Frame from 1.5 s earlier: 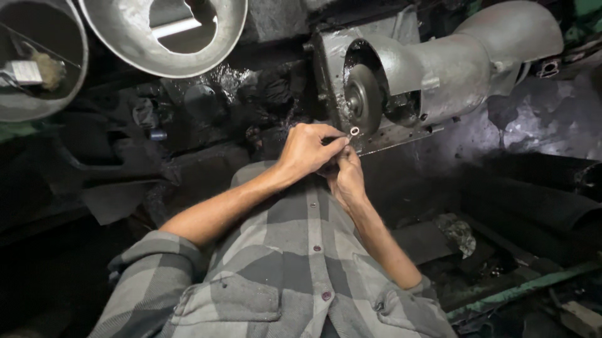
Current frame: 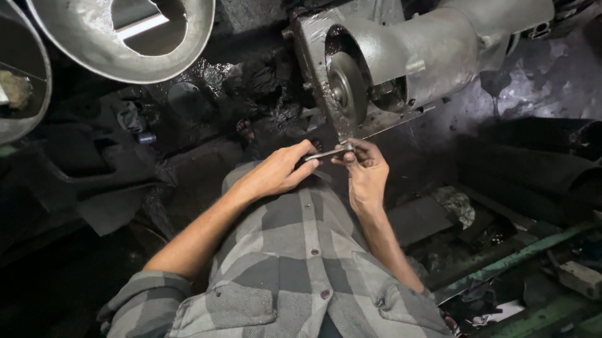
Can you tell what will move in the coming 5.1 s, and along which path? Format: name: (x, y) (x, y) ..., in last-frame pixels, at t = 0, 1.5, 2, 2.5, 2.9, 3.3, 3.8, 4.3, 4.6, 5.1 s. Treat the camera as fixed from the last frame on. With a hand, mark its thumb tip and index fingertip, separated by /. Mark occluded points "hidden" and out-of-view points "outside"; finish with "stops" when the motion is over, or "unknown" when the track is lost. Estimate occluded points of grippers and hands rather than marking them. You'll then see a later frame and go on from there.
small metal connecting rod: (328, 153) (334, 121) (333, 124) (319, 149) (321, 136) (330, 123) (341, 128) (360, 160) (344, 151) (342, 138)
left hand: (315, 163)/(315, 154) (329, 124)/(317, 121) (328, 125)/(318, 125) (301, 155)/(304, 146) (299, 148)/(305, 133) (310, 125)/(316, 123) (324, 124)/(332, 125) (325, 153)/(338, 148) (324, 159)/(334, 149) (326, 131)/(330, 132)
right hand: (349, 155)/(350, 141) (342, 131)/(349, 129) (342, 130)/(352, 126) (338, 156)/(335, 140) (344, 137)/(348, 134) (348, 128)/(359, 126) (363, 131)/(373, 125) (399, 179)/(394, 164) (351, 152)/(346, 152) (347, 144)/(337, 148)

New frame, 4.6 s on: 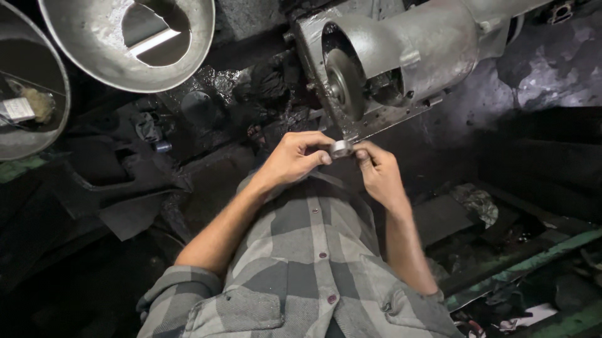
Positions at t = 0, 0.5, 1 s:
small metal connecting rod: (348, 149) (345, 136) (347, 134)
left hand: (327, 157)/(337, 147) (329, 129)/(334, 131) (338, 123)/(342, 128)
right hand: (355, 150)/(350, 150) (350, 142)/(341, 146) (355, 137)/(350, 146)

